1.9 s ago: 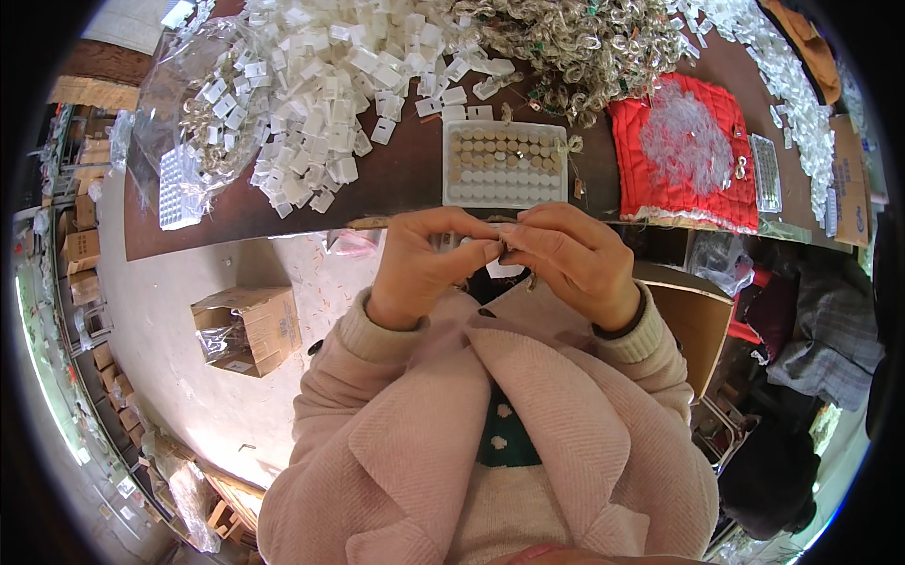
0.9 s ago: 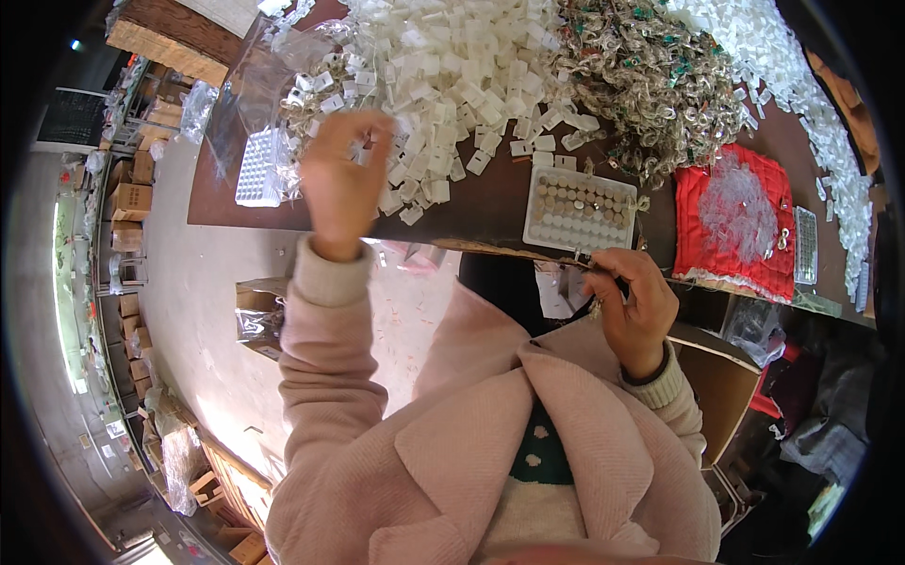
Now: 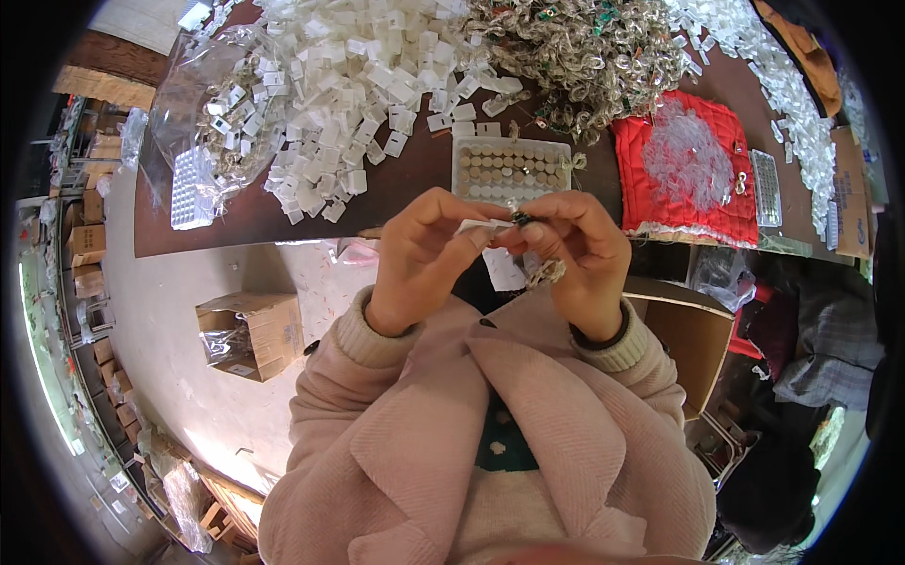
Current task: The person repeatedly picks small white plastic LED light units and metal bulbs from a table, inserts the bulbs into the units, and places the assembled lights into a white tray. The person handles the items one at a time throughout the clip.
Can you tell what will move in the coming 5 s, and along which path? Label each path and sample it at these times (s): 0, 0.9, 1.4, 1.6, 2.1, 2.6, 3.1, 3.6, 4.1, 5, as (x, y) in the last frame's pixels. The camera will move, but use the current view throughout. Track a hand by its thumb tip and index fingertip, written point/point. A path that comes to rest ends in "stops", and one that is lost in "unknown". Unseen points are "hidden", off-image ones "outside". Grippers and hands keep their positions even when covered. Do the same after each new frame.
white hinged plastic battery case: (481, 226) (475, 215) (464, 211) (465, 216) (472, 220) (456, 204) (447, 206) (461, 204) (480, 204) (436, 201)
coiled LED wire string: (544, 268) (515, 285) (496, 281) (492, 284) (484, 245) (477, 246) (462, 269) (465, 268) (476, 270) (443, 267)
left hand: (484, 243)/(486, 214) (473, 258)/(458, 227) (472, 243)/(450, 230) (476, 249)/(450, 235) (477, 255)/(452, 240) (456, 240)/(442, 223) (437, 227)/(432, 209) (445, 225)/(444, 205) (460, 232)/(461, 211) (420, 222)/(419, 206)
right hand: (528, 228)/(525, 208) (502, 257)/(490, 229) (493, 258)/(504, 225) (490, 258)/(503, 221) (509, 248)/(522, 211) (486, 254)/(485, 228) (535, 184)/(529, 164) (525, 182)/(522, 167) (509, 233)/(499, 200) (494, 202)/(469, 181)

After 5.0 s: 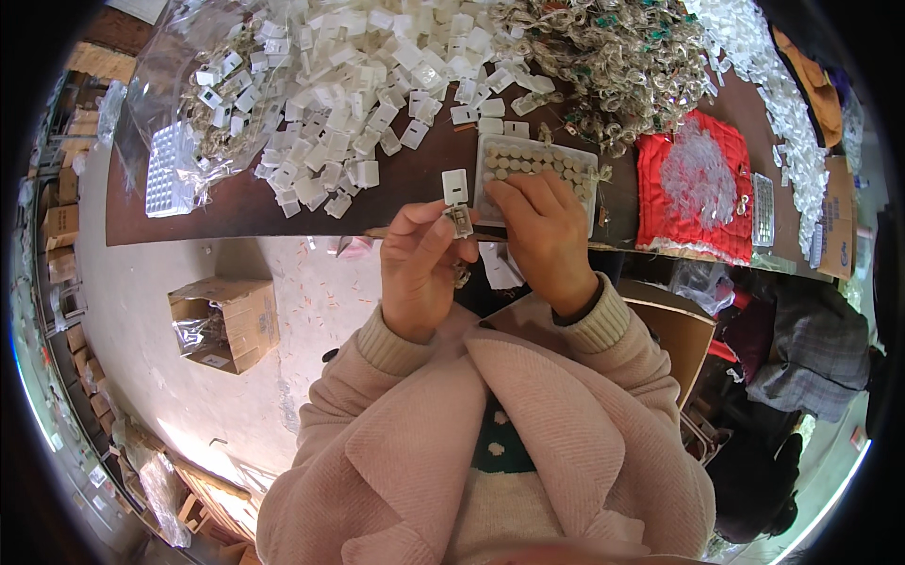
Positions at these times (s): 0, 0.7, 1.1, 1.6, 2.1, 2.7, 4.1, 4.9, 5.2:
white hinged plastic battery case: (457, 202) (493, 203) (526, 239) (518, 243) (520, 247) (533, 249) hidden (503, 265) (494, 265)
coiled LED wire string: (461, 274) (486, 290) (491, 304) (508, 306) (513, 310) (521, 310) (553, 313) (541, 295) (535, 296)
coiled LED wire string: (605, 174) (605, 174) (605, 174) (605, 174) (605, 174) (605, 174) (605, 172) (564, 263) (558, 268)
left hand: (438, 224)/(437, 206) (471, 232)/(473, 213) (498, 242)/(516, 235) (489, 230)/(516, 224) (492, 231)/(514, 231) (513, 236)/(528, 228) (540, 264)/(555, 252) (536, 259)/(544, 247) (527, 261)/(536, 246)
right hand: (515, 207)/(494, 183) (513, 261)/(508, 228) (533, 235)/(535, 211) (530, 256)/(536, 247) (609, 243)/(614, 229) (672, 220)/(677, 213) (602, 193)/(618, 170) (557, 275)/(571, 248) (552, 275)/(562, 248)

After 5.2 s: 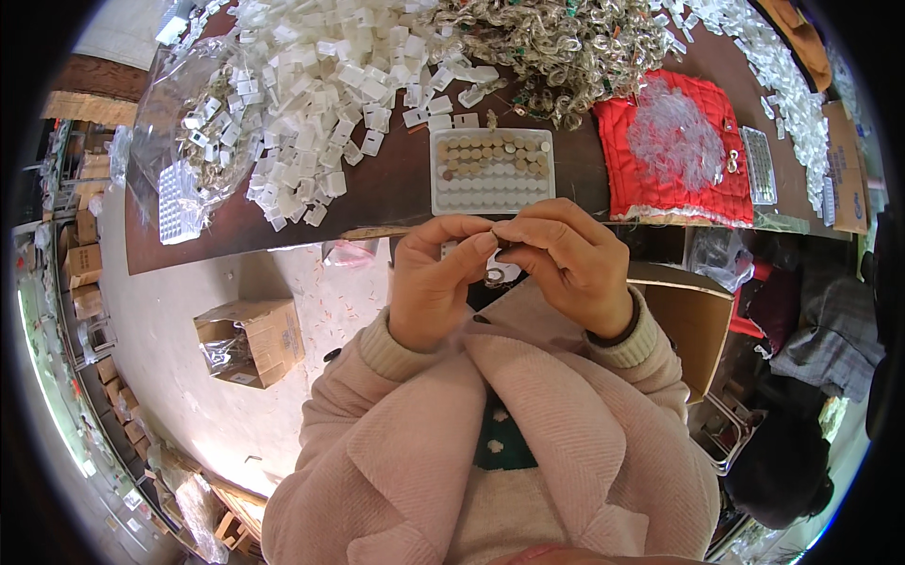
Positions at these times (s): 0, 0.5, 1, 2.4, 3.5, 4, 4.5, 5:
white hinged plastic battery case: (448, 250) (443, 261) hidden (420, 238) (428, 255) (420, 249) hidden hidden
white hinged plastic battery case: hidden hidden hidden (450, 195) (449, 206) (443, 200) (443, 194) (423, 202)
coiled LED wire string: (493, 275) (487, 266) (481, 257) (461, 250) hidden hidden hidden hidden
coiled LED wire string: (502, 243) (496, 241) (486, 218) (551, 235) (531, 249) (518, 233) (500, 249) (445, 273)
left hand: (480, 242)/(489, 227) (483, 256)/(480, 236) (455, 220)/(464, 214) (457, 226)/(442, 197) (467, 235)/(442, 217) (443, 238)/(426, 219) (432, 216)/(431, 205) (415, 223)/(413, 214)
right hand: (509, 253)/(507, 224) (512, 242)/(515, 227) (506, 247)/(494, 226) (502, 219)/(506, 203) (490, 237)/(498, 213) (478, 238)/(508, 214) (465, 238)/(474, 220) (545, 180)/(541, 161)

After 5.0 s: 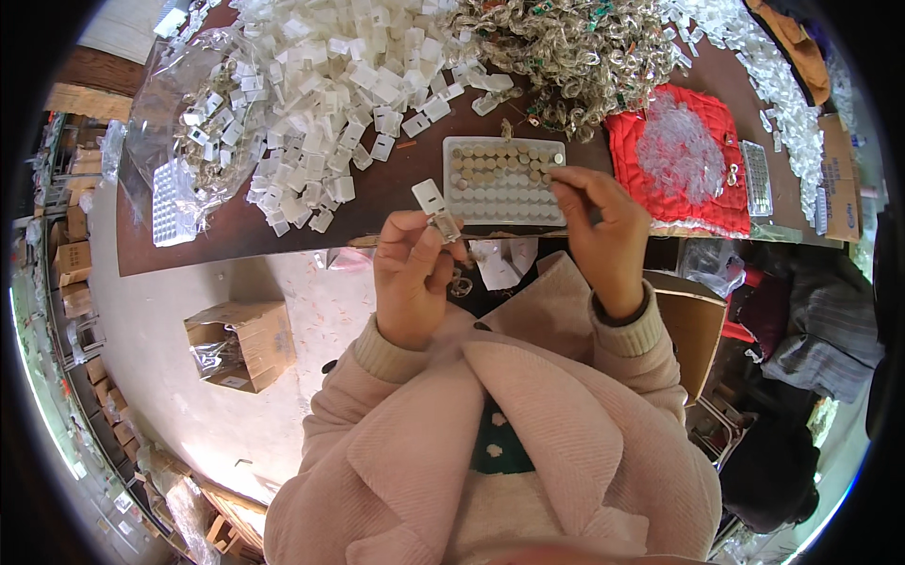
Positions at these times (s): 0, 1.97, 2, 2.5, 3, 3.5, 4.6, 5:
white hinged plastic battery case: (436, 210) (429, 206) (428, 206) (440, 206) (455, 207) (491, 228) (483, 235) (490, 238)
coiled LED wire string: (460, 284) (446, 279) (446, 278) (451, 283) (467, 287) (493, 294) (502, 291) (513, 290)
left hand: (427, 233)/(424, 223) (419, 230)/(415, 214) (417, 231)/(413, 214) (431, 234)/(428, 220) (438, 234)/(441, 221) (465, 237)/(475, 228) (457, 231)/(477, 222) (465, 234)/(480, 227)
right hand: (559, 192)/(556, 173) (477, 213)/(459, 186) (484, 200)/(467, 170) (469, 218)/(460, 209) (479, 238)/(470, 223) (500, 215)/(496, 196) (504, 246)/(503, 234) (512, 273)/(516, 245)

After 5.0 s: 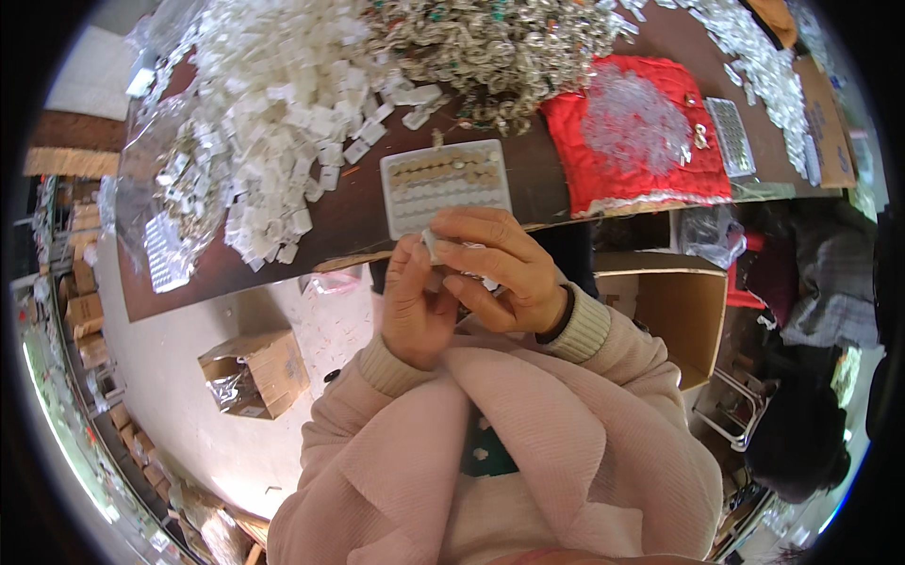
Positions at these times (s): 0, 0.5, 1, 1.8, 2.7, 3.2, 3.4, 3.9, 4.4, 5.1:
white hinged plastic battery case: (431, 247) (461, 249) (474, 253) (452, 261) hidden hidden hidden hidden hidden hidden
coiled LED wire string: (464, 294) (478, 291) (487, 293) (457, 297) (423, 299) hidden hidden hidden hidden hidden
coiled LED wire string: hidden hidden hidden hidden (471, 166) (447, 251) (444, 248) (442, 254) (423, 230) (442, 222)
left hand: (413, 246)/(428, 237) (442, 248)/(451, 232) (448, 256)/(459, 236) (437, 262)/(436, 242) (397, 227)/(423, 206) (426, 255)/(422, 235) (437, 263)/(432, 243) (428, 261)/(431, 252) (414, 237)/(417, 225) (336, 180)/(325, 180)
right hand: (455, 278)/(445, 250) (603, 172)/(604, 161) (500, 236)/(495, 226) (468, 251)/(461, 240) (496, 167)/(483, 161) (459, 247)/(447, 219) (463, 256)/(442, 227) (454, 263)/(442, 239) (438, 247)/(427, 222) (460, 232)/(450, 215)

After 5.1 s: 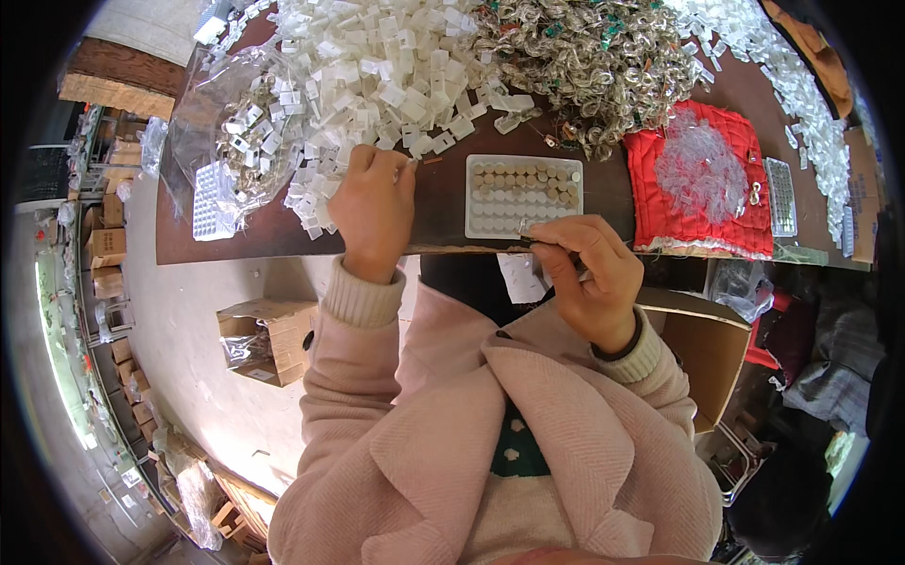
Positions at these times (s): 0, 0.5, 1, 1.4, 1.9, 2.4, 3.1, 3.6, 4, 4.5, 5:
white hinged plastic battery case: hidden (499, 237) (480, 232) (479, 243) (475, 223) (471, 223) (469, 228) (510, 224) (514, 225) (516, 227) (507, 227)
coiled LED wire string: (527, 230) (520, 250) (514, 250) (505, 256) (547, 275) (493, 282) (486, 295) (518, 287) (513, 295) stops
left hand: (415, 166)/(405, 164) (500, 271)/(495, 258) (488, 258)/(476, 225) (495, 268)/(483, 236) (485, 260)/(461, 237) (470, 254)/(456, 237) (452, 248)/(456, 236) (492, 248)/(495, 230) (497, 251)/(498, 234) (495, 249)/(501, 237) (489, 243)/(495, 234)
right hand: (540, 243)/(539, 226) (533, 246)/(528, 230) (530, 252)/(527, 234) (520, 260)/(515, 241) (512, 263)/(506, 229) (503, 262)/(516, 226) (580, 207)/(577, 190) (553, 226)/(555, 213) (528, 250)/(523, 237) (529, 249)/(528, 236) (568, 205)/(560, 184)

